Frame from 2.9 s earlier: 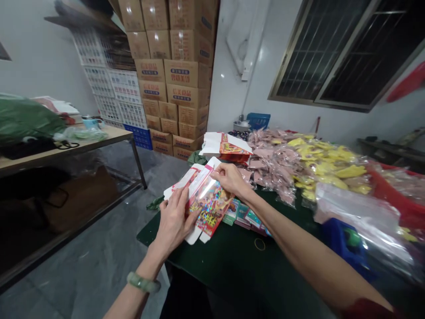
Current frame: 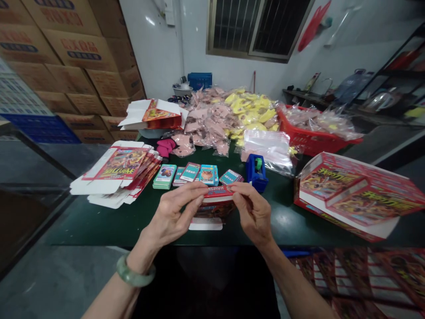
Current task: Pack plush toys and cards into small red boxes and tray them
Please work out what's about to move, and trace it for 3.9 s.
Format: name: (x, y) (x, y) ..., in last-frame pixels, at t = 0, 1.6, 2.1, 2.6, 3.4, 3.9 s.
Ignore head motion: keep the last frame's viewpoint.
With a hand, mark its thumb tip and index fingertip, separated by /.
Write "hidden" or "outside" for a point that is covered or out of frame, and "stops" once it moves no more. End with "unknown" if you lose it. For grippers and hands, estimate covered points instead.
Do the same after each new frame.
small red printed box: (212, 204) (210, 204) (211, 205) (208, 207) (207, 210) (195, 202)
left hand: (199, 199)/(211, 192) (205, 200)/(198, 186) (203, 199)/(198, 187) (205, 202)/(198, 188) (205, 206)/(223, 195) (175, 201)/(172, 186)
right hand: (237, 195)/(230, 192) (263, 177)/(264, 177) (256, 190)/(254, 193) (221, 201)/(247, 176) (214, 198)/(234, 180) (220, 215)/(239, 195)

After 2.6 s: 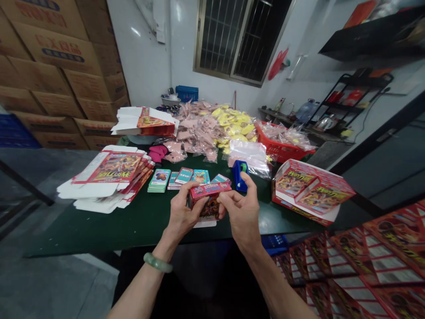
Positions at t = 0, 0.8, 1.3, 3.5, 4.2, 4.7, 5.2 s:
small red printed box: (209, 200) (209, 203) (195, 199) hidden (178, 201) (205, 208) (206, 217)
bagged yellow plush toy: hidden hidden hidden (242, 129) (226, 204) (263, 181) (228, 182)
left hand: (206, 197)/(199, 185) (207, 199)/(222, 189) (180, 197)/(176, 185) unknown
right hand: (221, 193)/(239, 174) (215, 192)/(228, 179) (217, 210)/(231, 193) (231, 132)/(232, 132) (234, 206)/(225, 192) (260, 174)/(258, 171) (226, 186)/(233, 181)

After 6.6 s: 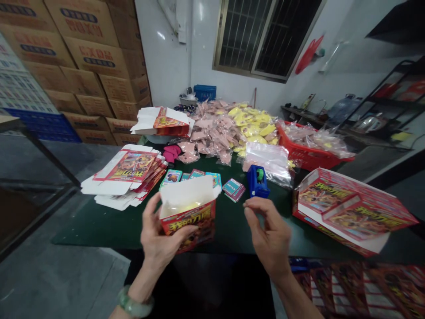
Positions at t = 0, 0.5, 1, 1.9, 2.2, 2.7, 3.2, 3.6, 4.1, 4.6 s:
small red printed box: (190, 218) (155, 222) (152, 224) (140, 229) (140, 229) (175, 217) (191, 223) (190, 216) (194, 218) (193, 222)
bagged yellow plush toy: (186, 206) hidden hidden hidden hidden (170, 215) (191, 220) hidden hidden hidden
small bunch of picture cards: (233, 188) (231, 186) (233, 189) (212, 181) (213, 181) (232, 165) (195, 213) (191, 207) (194, 207) hidden
left hand: (192, 220)/(157, 193) (157, 219)/(123, 202) (152, 222)/(133, 213) (140, 227)/(125, 223) (139, 227)/(125, 223) (177, 223)/(156, 201) (197, 231)/(178, 199) (186, 223)/(164, 205) (173, 209)/(176, 202) (172, 208)/(177, 209)
right hand: (249, 209)/(246, 205) (228, 191)/(233, 190) (231, 194)/(232, 198) (211, 194)/(213, 187) (211, 184)/(213, 188) (239, 169)/(243, 161) (205, 214)/(199, 206) (210, 209)/(220, 189) (217, 211)/(209, 204) (216, 221)/(211, 210)

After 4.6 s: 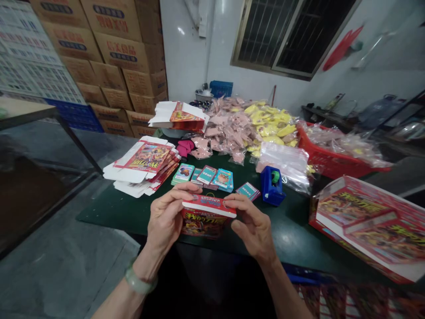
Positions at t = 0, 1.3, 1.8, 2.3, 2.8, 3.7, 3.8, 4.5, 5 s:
small red printed box: (207, 217) (207, 214) (206, 215) (207, 215) (211, 202) (209, 204) (210, 204) (213, 210) (213, 214)
left hand: (187, 200)/(192, 202) (191, 210)/(197, 206) (190, 217)/(199, 215) (209, 225)/(201, 202) (209, 208)/(209, 205) (208, 207)/(207, 202) (208, 207)/(206, 202) (211, 214)/(204, 203) (213, 218)/(211, 201)
right hand: (230, 219)/(225, 207) (229, 220)/(224, 214) (227, 225)/(224, 220) (221, 229)/(223, 216) (286, 184)/(285, 187) (276, 190)/(278, 189) (276, 192)/(277, 192) (220, 209)/(219, 230) (218, 216)/(220, 236)

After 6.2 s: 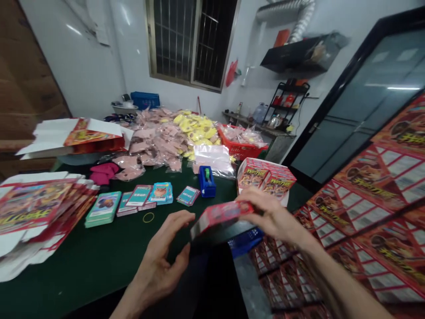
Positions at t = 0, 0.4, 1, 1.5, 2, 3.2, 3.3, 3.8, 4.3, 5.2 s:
small red printed box: (222, 220) (272, 177) (245, 180) hidden hidden (247, 182) stops
small red printed box: (27, 206) (27, 206) (27, 206) (31, 218) (60, 227) (146, 226) (152, 227) (160, 229) stops
left hand: (185, 243)/(195, 219) (203, 240)/(215, 229) (82, 231)/(82, 213) (24, 242)/(20, 227) (21, 247)/outside (136, 230)/(96, 211) (137, 227)/(110, 208) (126, 221)/(118, 208) (125, 229)/(145, 216) (149, 238)/(149, 223)
right hand: (238, 215)/(233, 204) (279, 173)/(279, 167) (237, 174)/(237, 166) (28, 194)/(26, 182) (13, 196)/(31, 201) (163, 222)/(164, 196) (165, 222)/(161, 200) (176, 210)/(177, 191) (178, 215)/(174, 209) (175, 228)/(172, 216)

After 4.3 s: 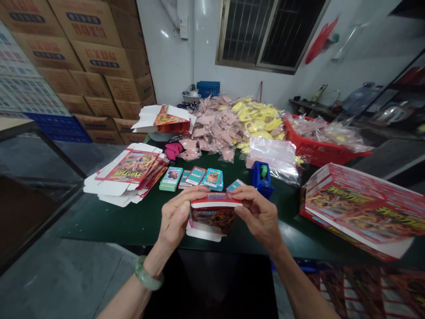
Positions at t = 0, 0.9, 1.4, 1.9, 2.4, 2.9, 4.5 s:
small red printed box: (212, 214) (213, 214) (215, 214) (216, 212) (214, 212) (215, 215) (221, 226)
left hand: (191, 203)/(207, 197) (207, 219)/(210, 205) (209, 214)/(198, 196) (208, 214)/(198, 196) (206, 210)/(198, 197) (208, 216)/(199, 202) (208, 216)/(204, 200)
right hand: (237, 208)/(234, 200) (230, 219)/(231, 207) (267, 178)/(270, 182) unknown

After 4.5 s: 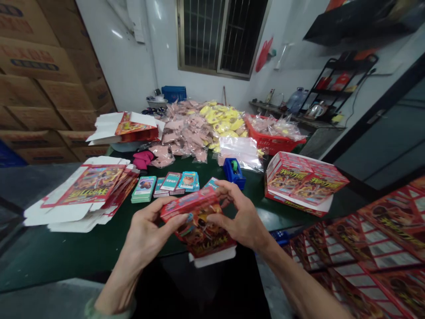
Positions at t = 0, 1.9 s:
small red printed box: (199, 223) (143, 227)
left hand: (183, 216)/(178, 202) (136, 225)/(133, 230)
right hand: (209, 221)/(214, 183) (221, 200)/(211, 195)

